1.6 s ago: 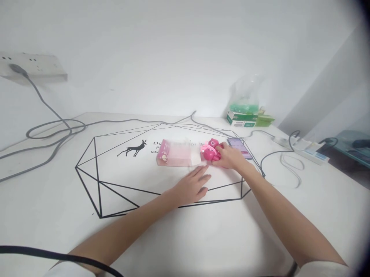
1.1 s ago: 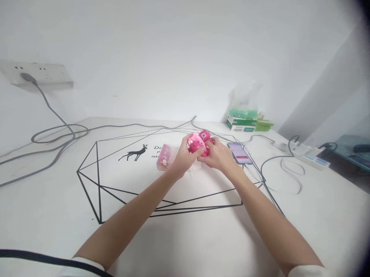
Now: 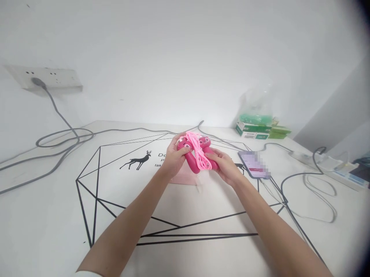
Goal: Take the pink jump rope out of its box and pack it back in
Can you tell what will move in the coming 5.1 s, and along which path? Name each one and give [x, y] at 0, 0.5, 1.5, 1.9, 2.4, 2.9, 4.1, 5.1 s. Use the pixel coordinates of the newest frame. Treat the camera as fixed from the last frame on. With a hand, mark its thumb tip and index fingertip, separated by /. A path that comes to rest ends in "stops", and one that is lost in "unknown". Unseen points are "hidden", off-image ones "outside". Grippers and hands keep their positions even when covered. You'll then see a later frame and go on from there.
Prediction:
pink jump rope: [197, 152] [197, 153] [197, 154] [195, 156] [196, 158] [198, 158] [199, 160] [200, 161]
left hand: [191, 148]/[186, 134] [193, 150]/[188, 135] [193, 147]/[190, 141] [192, 150]/[190, 140] [193, 149]/[189, 137] [194, 149]/[194, 139] [197, 152]/[191, 137] [199, 152]/[194, 137]
right hand: [206, 153]/[204, 148] [202, 165]/[201, 155] [200, 164]/[204, 162] [201, 164]/[195, 163] [197, 172]/[192, 168] [203, 176]/[196, 169] [194, 176]/[190, 164] [197, 176]/[193, 168]

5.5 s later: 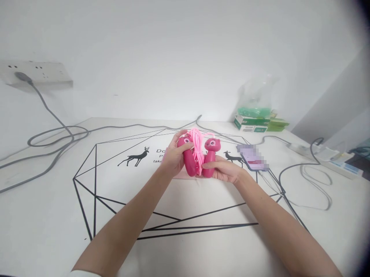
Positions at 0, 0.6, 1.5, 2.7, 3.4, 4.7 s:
pink jump rope: [198, 153] [200, 154] [200, 156] [195, 155] [199, 152] [217, 157]
clear and pink plastic box: [182, 172] [182, 172] [182, 172] [182, 172] [182, 172] [181, 163]
left hand: [193, 143]/[187, 131] [196, 145]/[190, 130] [195, 143]/[192, 126] [197, 150]/[191, 137] [198, 146]/[186, 138] [198, 172]/[202, 155]
right hand: [202, 167]/[196, 160] [204, 171]/[196, 164] [200, 174]/[196, 166] [201, 152]/[194, 156] [214, 140]/[208, 142] [228, 148]/[228, 150]

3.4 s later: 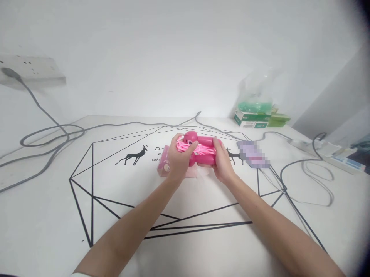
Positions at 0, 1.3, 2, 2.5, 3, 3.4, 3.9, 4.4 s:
pink jump rope: [198, 150] [216, 155] [221, 153] [223, 148] [211, 158] [205, 161] [202, 160] [202, 161]
left hand: [197, 143]/[184, 135] [198, 170]/[201, 152] [203, 179]/[197, 176] [207, 175]/[202, 155] [203, 177]/[200, 156] [203, 177]/[200, 158] [203, 177]/[201, 158] [206, 180]/[202, 160]
right hand: [214, 137]/[207, 139] [228, 145]/[228, 147] [232, 143]/[231, 144] [237, 140]/[235, 141] [221, 148]/[219, 149] [214, 150]/[211, 153] [209, 153]/[205, 150] [202, 170]/[202, 151]

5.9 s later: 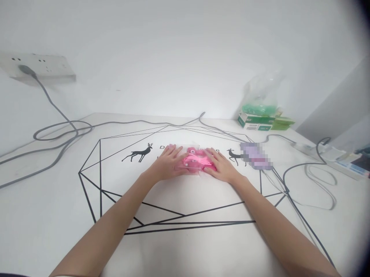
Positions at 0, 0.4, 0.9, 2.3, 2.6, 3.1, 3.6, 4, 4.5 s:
pink jump rope: [198, 160] [197, 160] [196, 160] [189, 160] [188, 160] [188, 160] [184, 159] stops
right hand: [204, 169]/[204, 150] [204, 172]/[204, 151] [204, 167]/[203, 150] [201, 166]/[201, 152] [196, 166]/[197, 151] [201, 170]/[198, 158] [199, 168]/[196, 161] [200, 164]/[196, 153] [200, 170]/[198, 154]

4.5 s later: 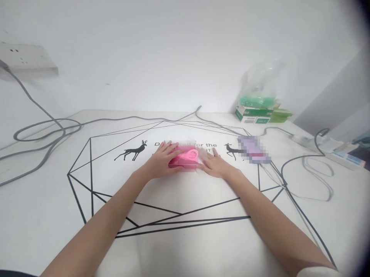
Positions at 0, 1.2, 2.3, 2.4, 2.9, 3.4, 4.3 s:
left hand: [184, 169]/[185, 150] [201, 164]/[197, 148] [198, 163]/[198, 150] [198, 163]/[198, 150] [198, 162]/[198, 152] [197, 161]/[197, 151] [197, 163]/[205, 147]
right hand: [197, 166]/[194, 150] [204, 156]/[201, 144] [203, 152]/[193, 138] [201, 149]/[191, 136] [200, 147]/[196, 144] [201, 157]/[196, 146] [198, 157]/[193, 152]

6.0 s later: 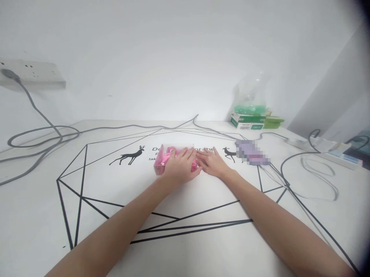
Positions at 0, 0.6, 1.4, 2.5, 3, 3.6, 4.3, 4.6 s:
pink jump rope: [173, 157] [173, 157] [181, 156] [179, 158] [187, 159] [193, 163] [194, 160] [195, 159]
clear and pink plastic box: [176, 160] [176, 160] [179, 159] [178, 160] [185, 162] [192, 163] [193, 162] [195, 161]
left hand: [199, 166]/[197, 151] [195, 162]/[197, 152] [198, 168]/[196, 152] [176, 153]/[177, 147] [188, 169]/[185, 156] [195, 186]/[190, 154] [204, 179]/[189, 153] [196, 178]/[191, 157]
right hand: [197, 161]/[193, 154] [201, 158]/[195, 149] [199, 150]/[198, 141] [194, 158]/[189, 146] [199, 153]/[194, 148] [200, 156]/[193, 151] [204, 167]/[197, 159] [202, 175]/[197, 162]

